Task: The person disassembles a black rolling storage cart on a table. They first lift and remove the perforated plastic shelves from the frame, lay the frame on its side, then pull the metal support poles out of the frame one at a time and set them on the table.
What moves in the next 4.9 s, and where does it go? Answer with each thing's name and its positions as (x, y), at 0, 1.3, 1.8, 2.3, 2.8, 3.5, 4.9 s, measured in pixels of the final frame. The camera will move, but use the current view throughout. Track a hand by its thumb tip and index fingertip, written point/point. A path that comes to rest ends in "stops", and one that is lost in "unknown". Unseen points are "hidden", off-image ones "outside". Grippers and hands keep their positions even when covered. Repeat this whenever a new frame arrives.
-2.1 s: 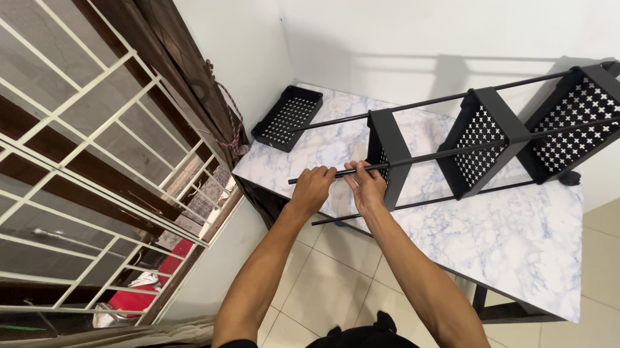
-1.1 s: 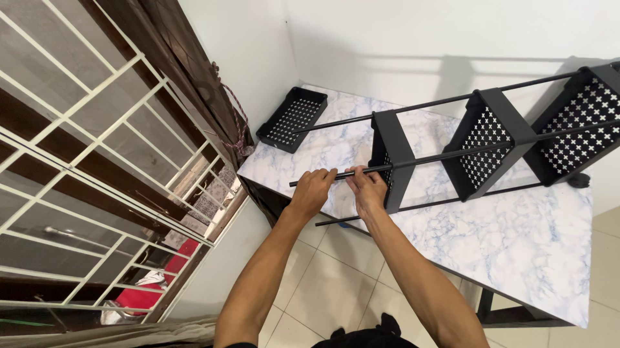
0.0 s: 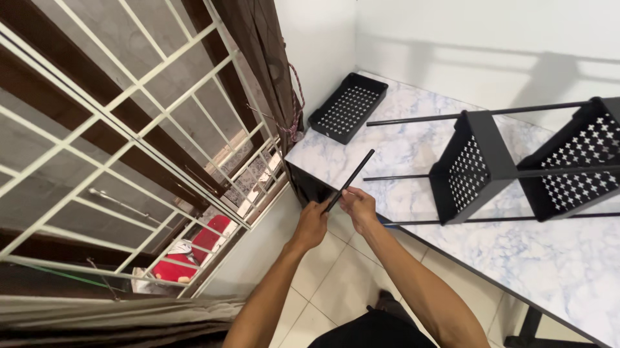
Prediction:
black metal pole: (347, 184) (332, 104) (338, 95) (338, 97) (333, 91) (336, 95) hidden
left hand: (326, 215)/(330, 199) (320, 129)/(321, 128) (326, 120)/(327, 118) (324, 122)/(326, 123) (320, 122)/(323, 117) (330, 165)/(331, 161) (450, 235)/(442, 218)
right hand: (344, 192)/(344, 189) (334, 128)/(327, 134) (344, 116)/(333, 125) (342, 120)/(332, 130) (347, 117)/(338, 125) (362, 150)/(356, 154) (560, 225)/outside

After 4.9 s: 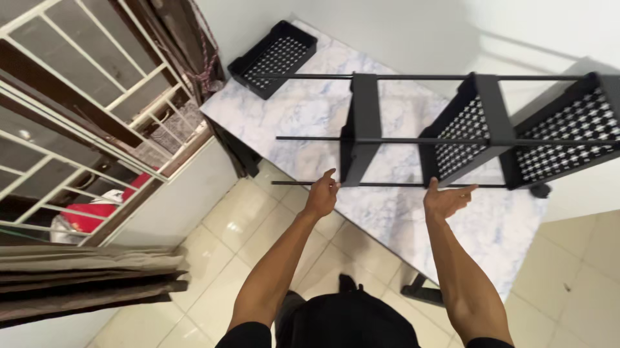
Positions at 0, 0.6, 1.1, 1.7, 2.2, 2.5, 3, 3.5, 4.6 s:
black rolling cart frame: (467, 133) (467, 128) (466, 151) (458, 152) (457, 145) (450, 144) (444, 156) stops
black metal pole: (304, 184) (304, 184) (304, 184) (304, 184) (304, 184) (304, 184) (297, 175) (304, 169) (305, 172)
left hand: (337, 185)/(334, 169) (350, 162)/(347, 163) (343, 144)/(341, 132) (346, 141)/(343, 118) (348, 136)/(347, 117) (341, 137)/(341, 124) (291, 167)/(289, 162) (281, 173)/(284, 166) (284, 173)/(285, 172)
right hand: (433, 179)/(477, 186) (450, 161)/(485, 153) (449, 145)/(486, 135) (448, 133)/(468, 136) (446, 126)/(466, 130) (442, 126)/(465, 127) (354, 134)/(356, 132) (322, 169)/(313, 181) (322, 176)/(328, 169)

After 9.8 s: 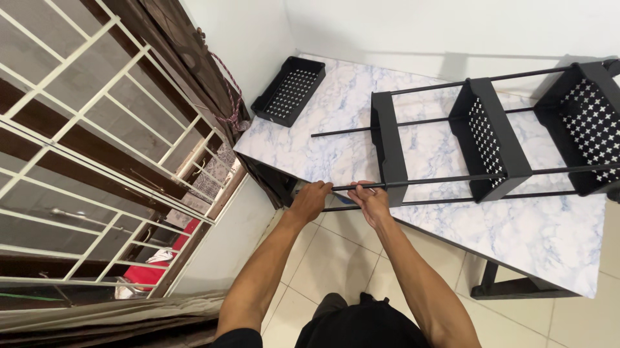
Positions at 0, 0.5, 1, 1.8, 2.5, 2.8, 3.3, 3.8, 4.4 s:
right hand: (358, 187)/(358, 183) (358, 184)/(360, 180) (356, 188)/(358, 181) (359, 182)/(359, 182) (353, 193)/(345, 183) (355, 191)/(348, 181) (357, 189)/(349, 181) (359, 190)/(352, 183) (365, 189)/(366, 181)

